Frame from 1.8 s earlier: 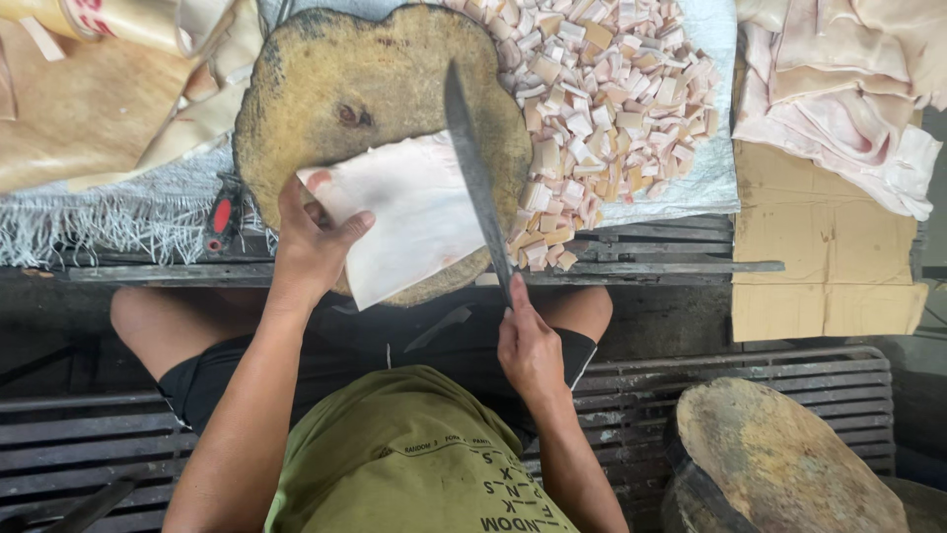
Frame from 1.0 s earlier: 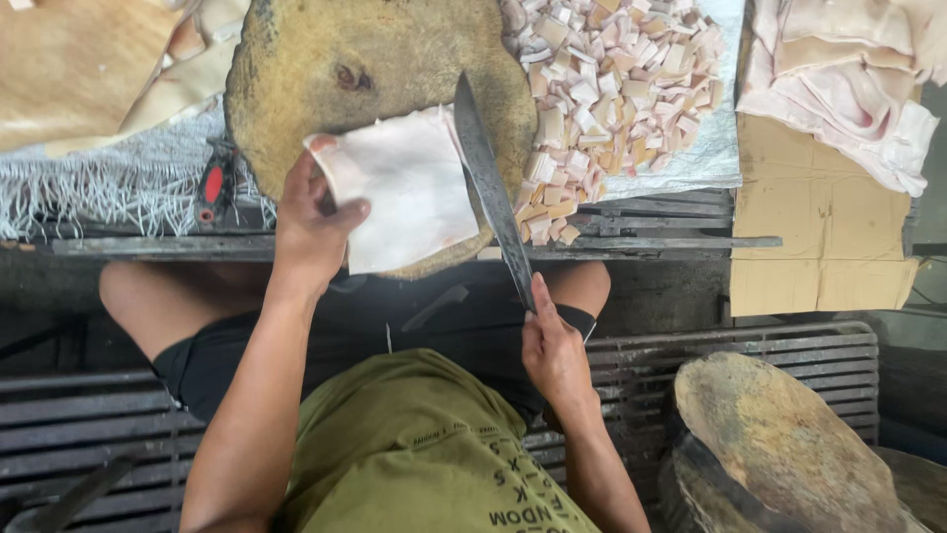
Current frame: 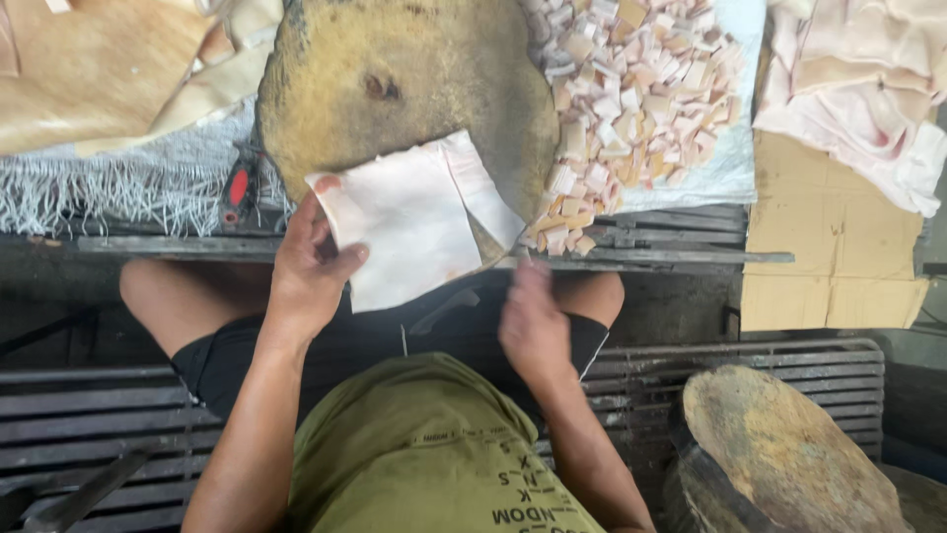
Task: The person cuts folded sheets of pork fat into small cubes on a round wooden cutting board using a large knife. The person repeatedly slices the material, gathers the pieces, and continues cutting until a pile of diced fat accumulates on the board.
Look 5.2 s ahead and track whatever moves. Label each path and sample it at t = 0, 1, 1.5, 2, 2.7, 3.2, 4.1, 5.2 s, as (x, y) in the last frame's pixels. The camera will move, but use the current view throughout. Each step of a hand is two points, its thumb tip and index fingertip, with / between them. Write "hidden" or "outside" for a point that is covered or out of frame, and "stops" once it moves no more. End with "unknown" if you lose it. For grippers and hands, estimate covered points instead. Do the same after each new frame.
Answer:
large machete-like knife: (473, 201) (483, 218) (331, 105) (352, 93) (673, 63) (747, 141) (814, 216) (510, 221)
honing steel with red and black handle: (247, 154) (247, 154) (247, 154) (115, 90) (315, 347) (555, 367) (628, 361) (563, 305)
pork fat sheet with red mark: (402, 222) (436, 195) stops
left hand: (366, 253)/(333, 181) (312, 215)/(311, 199) (252, 174)/(239, 156) (264, 195)/(231, 188) (354, 345)/(352, 336) (427, 350)/(427, 329) (440, 354)/(453, 337) (355, 357)/(360, 341)
right hand: (513, 298)/(532, 253) (482, 296)/(473, 280) (363, 252)/(361, 233) (380, 250)/(380, 235) (513, 230)/(513, 222) (568, 274)/(571, 269) (622, 287)/(641, 278) (600, 282)/(621, 261)

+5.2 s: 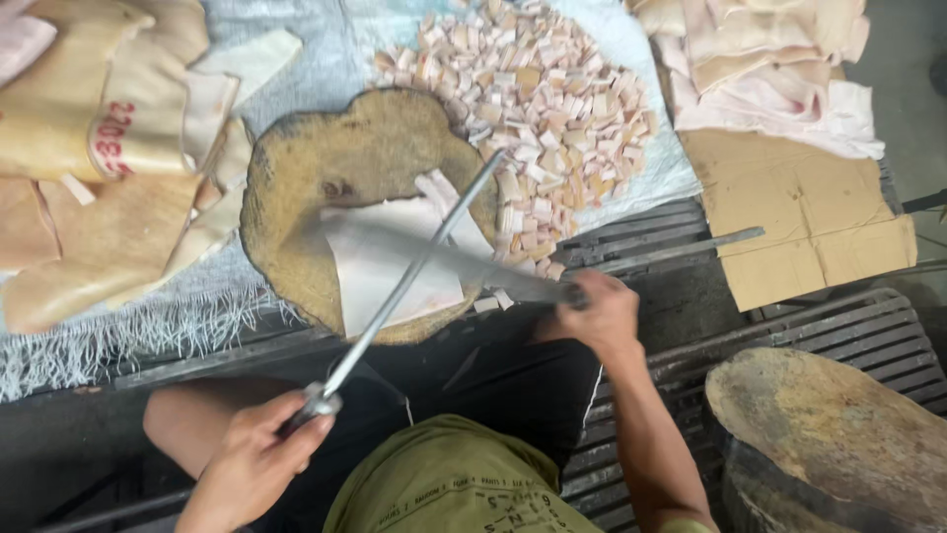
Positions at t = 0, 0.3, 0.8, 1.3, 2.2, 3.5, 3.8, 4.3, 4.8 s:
large machete-like knife: (459, 264) (732, 166) (667, 168) (319, 309) (614, 166) (394, 280) (456, 235) (450, 233) (471, 202)
honing steel with red and black handle: (397, 296) (504, 276) (504, 267) (416, 269) (470, 249) (270, 250) (234, 239) (251, 255) (251, 255)
pork fat sheet with red mark: (389, 266) (389, 266) (389, 266) (389, 266) (389, 266) (389, 266) (389, 266) (389, 260) (400, 250)
left hand: (340, 412)/(344, 398) (410, 385)/(409, 378) (411, 386)/(412, 381) (374, 390)/(382, 390) (399, 373)/(399, 368) (279, 315)/(284, 330) (260, 295)/(248, 308) (365, 243)/(312, 221) (368, 213)/(351, 223)
right hand: (554, 296)/(563, 273) (563, 279)/(574, 266) (523, 295)/(533, 289) (472, 332)/(482, 306) (522, 296)/(532, 283) (455, 401)/(460, 390) (475, 336)/(478, 320) (497, 317)/(495, 317) (499, 283)/(503, 264)

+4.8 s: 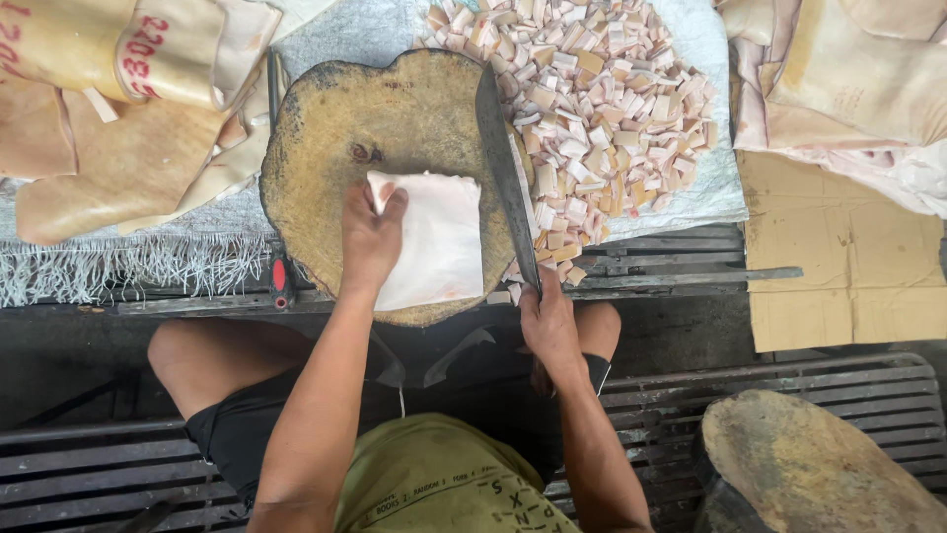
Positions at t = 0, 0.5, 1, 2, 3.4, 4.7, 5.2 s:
large machete-like knife: (513, 200) (469, 247) (462, 251) (469, 258) (476, 239) (487, 241) (508, 225)
pork fat sheet with red mark: (431, 240) (422, 264) (414, 265) (418, 273) (418, 292) (415, 269) (415, 271)
left hand: (404, 194)/(385, 201) (400, 275)/(381, 259) (397, 274)/(376, 258) (403, 291)/(374, 263) (403, 252)/(398, 235) (374, 281)/(349, 261) (376, 286)/(352, 264)
right hand: (528, 291)/(535, 272) (500, 347)/(512, 308) (495, 358)/(502, 313) (502, 354)/(507, 306) (509, 341)/(516, 295) (512, 353)/(525, 309) (534, 361)/(554, 321)

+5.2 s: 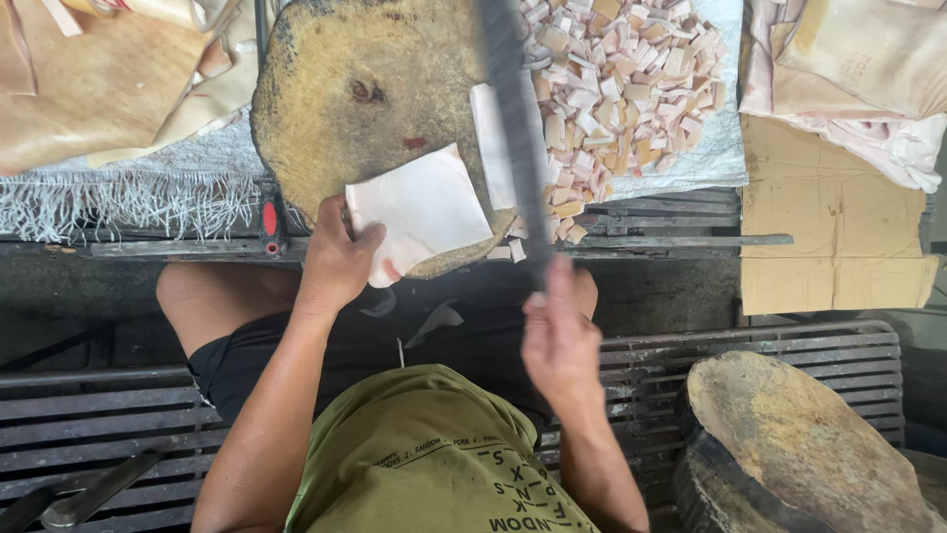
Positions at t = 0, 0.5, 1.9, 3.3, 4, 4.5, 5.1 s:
large machete-like knife: (524, 163) (492, 197) (473, 188) (438, 183) (565, 208) (577, 213) (571, 213)
bunch of pork fat strips: (497, 144) (497, 144) (497, 144) (497, 144) (533, 130) (536, 159) (510, 138)
left hand: (378, 226)/(350, 203) (384, 225)/(367, 201) (408, 212)/(383, 199) (417, 249)/(404, 174) (434, 211)/(539, 152) (472, 207)/(556, 140) (482, 170)/(500, 162)
right hand: (542, 308)/(568, 265) (515, 309)/(527, 262) (497, 303)/(510, 258) (476, 295)/(482, 240) (552, 278)/(580, 238) stops

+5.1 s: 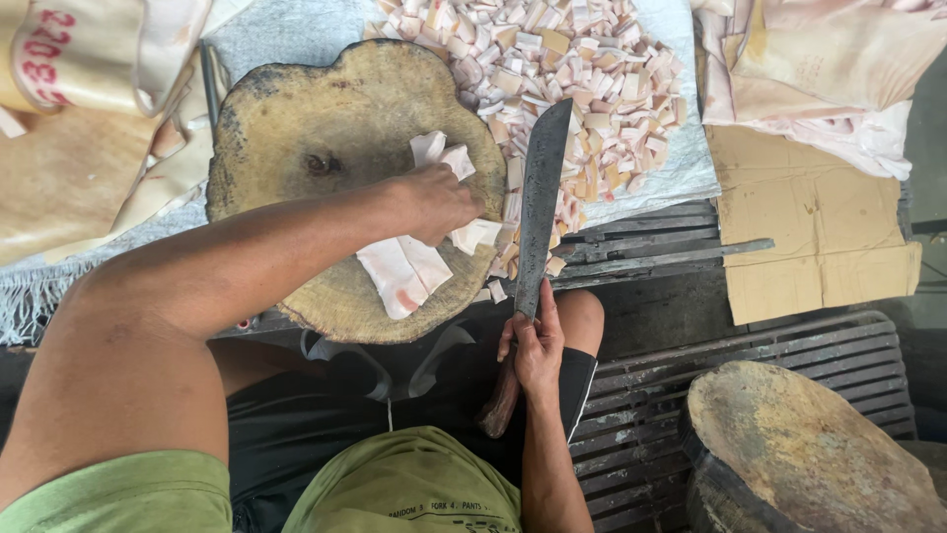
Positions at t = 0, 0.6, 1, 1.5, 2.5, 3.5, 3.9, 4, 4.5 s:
large machete-like knife: (533, 252) (512, 254) (503, 259) (509, 260) (342, 283) (466, 246) (586, 225) (623, 223) (584, 234)
pork fat sheet with red mark: (391, 275) (391, 275) (394, 286) (358, 229) (358, 246) (409, 262) (415, 263) stops
bunch of pork fat strips: (456, 192) (309, 113) stops
single pork fat strip: (426, 264) (426, 264) (425, 269) (338, 177) (238, 304) (214, 278) stops
left hand: (435, 222)/(454, 210) (407, 250)/(418, 184) (406, 278)/(413, 231) (328, 176)/(315, 167) (263, 263)/(266, 263) (350, 290)/(384, 257) (370, 290)/(401, 273) (371, 291)/(400, 276) (360, 297)/(393, 272)
right hand: (523, 318)/(549, 279) (506, 320)/(528, 279) (500, 325)/(521, 283) (503, 327)/(526, 285) (419, 390)/(404, 339) (500, 354)/(508, 312) (560, 355)/(595, 329) (553, 355)/(593, 339) (554, 366)/(587, 334)

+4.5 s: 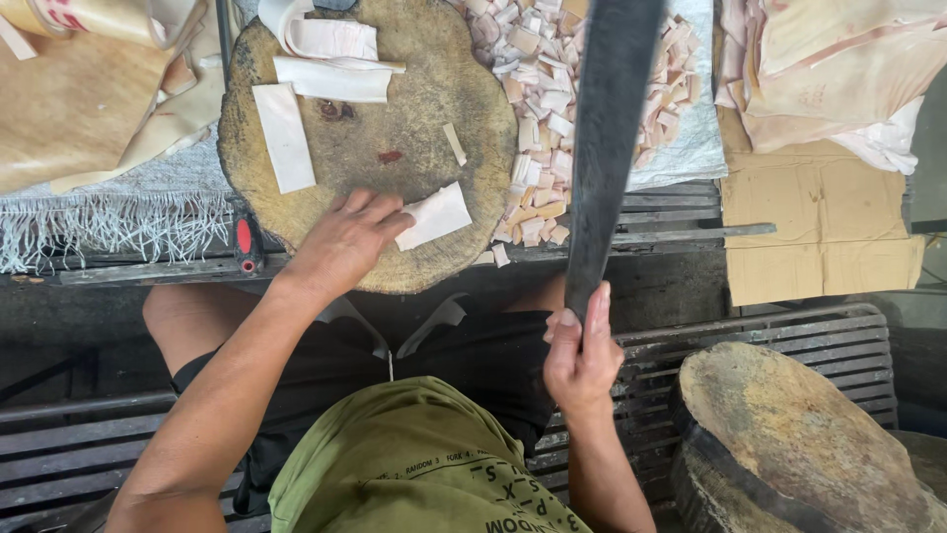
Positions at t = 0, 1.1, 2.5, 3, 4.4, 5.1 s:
large machete-like knife: (599, 185) (465, 210) (470, 238) (465, 218) (465, 221) (517, 189)
pork fat sheet with red mark: (429, 218) (418, 226) (399, 220) (395, 222) hidden hidden
single pork fat strip: (284, 138) (284, 138) (284, 138) (295, 132) (442, 225) (415, 229)
left hand: (373, 244)/(408, 220) (371, 245)/(402, 220) (387, 246)/(392, 223) (348, 185)/(298, 139) (390, 260)/(392, 236) (382, 252)/(392, 238)
right hand: (562, 316)/(597, 282) (501, 328)/(512, 287) (491, 318)/(495, 274) (513, 327)/(518, 288) (510, 322)/(513, 279) (531, 322)/(551, 286)

